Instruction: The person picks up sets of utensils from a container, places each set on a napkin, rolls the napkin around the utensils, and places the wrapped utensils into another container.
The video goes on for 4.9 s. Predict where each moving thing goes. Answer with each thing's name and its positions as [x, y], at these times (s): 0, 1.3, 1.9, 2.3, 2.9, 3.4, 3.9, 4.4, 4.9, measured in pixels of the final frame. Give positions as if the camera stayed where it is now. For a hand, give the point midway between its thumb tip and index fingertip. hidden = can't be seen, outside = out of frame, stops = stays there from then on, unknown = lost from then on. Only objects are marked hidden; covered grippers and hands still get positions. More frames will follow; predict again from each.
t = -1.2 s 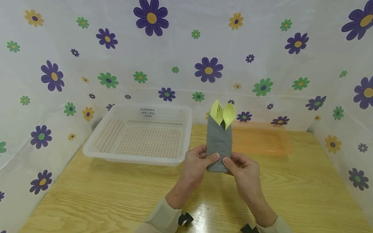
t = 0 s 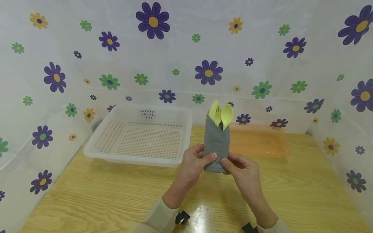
yellow-green utensils wrapped in gray napkin: [217, 138] [217, 138] [212, 135] [195, 125] [176, 121] [175, 135] [174, 139] stops
left hand: [208, 149] [207, 149] [202, 147] [188, 138] [169, 132] [165, 142] [160, 141] [162, 147] [159, 142]
right hand: [215, 154] [216, 153] [213, 155] [207, 161] [204, 164] [203, 165] stops

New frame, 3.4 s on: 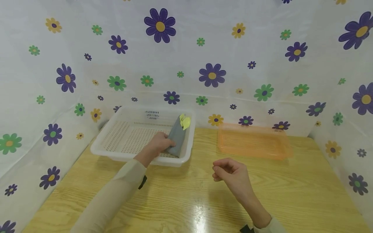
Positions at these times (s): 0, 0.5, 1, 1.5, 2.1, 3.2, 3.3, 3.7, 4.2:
left hand: [168, 142] [164, 141] [166, 147] [163, 142] [170, 150] [170, 151] [171, 150] [171, 146] unknown

